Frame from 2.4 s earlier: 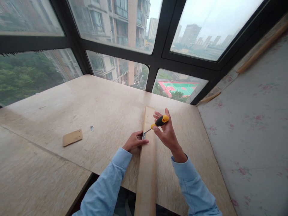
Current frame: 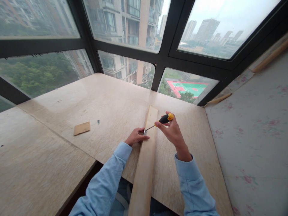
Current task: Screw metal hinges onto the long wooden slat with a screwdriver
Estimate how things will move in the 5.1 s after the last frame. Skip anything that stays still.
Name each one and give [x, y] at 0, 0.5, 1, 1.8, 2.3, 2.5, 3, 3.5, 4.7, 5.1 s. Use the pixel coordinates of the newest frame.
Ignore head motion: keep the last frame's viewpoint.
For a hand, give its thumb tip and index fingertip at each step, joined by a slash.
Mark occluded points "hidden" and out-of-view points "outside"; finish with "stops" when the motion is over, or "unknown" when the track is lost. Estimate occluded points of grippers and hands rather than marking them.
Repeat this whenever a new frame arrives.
right hand: [156, 122]/[165, 113] [155, 123]/[164, 114] [156, 122]/[162, 115] [154, 123]/[166, 114] [155, 122]/[165, 117] [156, 124]/[164, 112] [158, 124]/[165, 113] [159, 121]/[170, 116] [160, 122]/[170, 108] [160, 122]/[171, 108]

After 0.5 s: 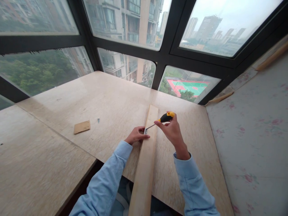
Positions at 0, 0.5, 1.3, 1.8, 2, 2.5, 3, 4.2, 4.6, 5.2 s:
right hand: [155, 122]/[165, 113] [157, 121]/[163, 114] [155, 122]/[167, 113] [155, 122]/[166, 116] [157, 123]/[165, 111] [159, 123]/[166, 112] [160, 120]/[171, 115] [162, 121]/[171, 107] [161, 121]/[172, 107] [160, 122]/[176, 105]

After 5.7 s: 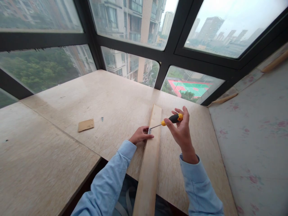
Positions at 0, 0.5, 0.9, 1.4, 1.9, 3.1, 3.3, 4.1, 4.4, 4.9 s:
right hand: [166, 120]/[182, 106] [168, 123]/[178, 107] [170, 119]/[179, 111] [171, 118]/[182, 112] [168, 118]/[179, 113] [166, 120]/[177, 106] [165, 120]/[180, 106] [167, 120]/[184, 106] stops

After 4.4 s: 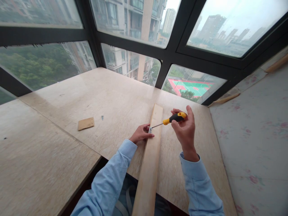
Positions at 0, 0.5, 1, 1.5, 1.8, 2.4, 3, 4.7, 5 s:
yellow and black screwdriver: [170, 120] [169, 120] [170, 122] [168, 120] [168, 117] [166, 125] [157, 127] [107, 118] [135, 114]
small metal screw: hidden hidden hidden hidden hidden [151, 128] [151, 128] [102, 122] [102, 122]
right hand: [171, 119]/[187, 105] [171, 120]/[187, 105] [172, 121]/[187, 104] [170, 117]/[184, 115] [174, 116]/[178, 108] [158, 124]/[160, 126] [152, 127]/[154, 130] [105, 119]/[105, 116] [128, 107]/[131, 100]

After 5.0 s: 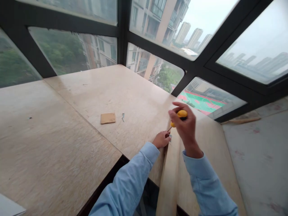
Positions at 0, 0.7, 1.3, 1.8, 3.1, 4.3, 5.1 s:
yellow and black screwdriver: [176, 120] [215, 140] [209, 135] [202, 134] [195, 132] [194, 136] [195, 135]
left hand: [170, 138]/[172, 135] [175, 139]/[172, 136] stops
right hand: [171, 111]/[173, 105] [214, 134]/[225, 127] [208, 131]/[214, 122] [201, 130]/[206, 121] [193, 132]/[199, 122] [191, 137]/[202, 120] [191, 135]/[199, 123]

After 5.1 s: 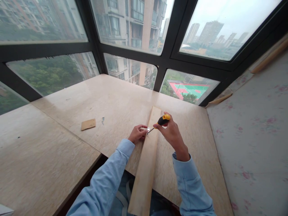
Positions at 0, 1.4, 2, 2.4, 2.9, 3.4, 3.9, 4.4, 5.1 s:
right hand: [154, 124]/[164, 111] [154, 125]/[161, 119] [153, 127]/[156, 117] [154, 127]/[155, 121] [154, 126]/[160, 122] [154, 126]/[158, 122] [153, 127]/[158, 123] [154, 128]/[158, 123] [153, 129]/[154, 122]

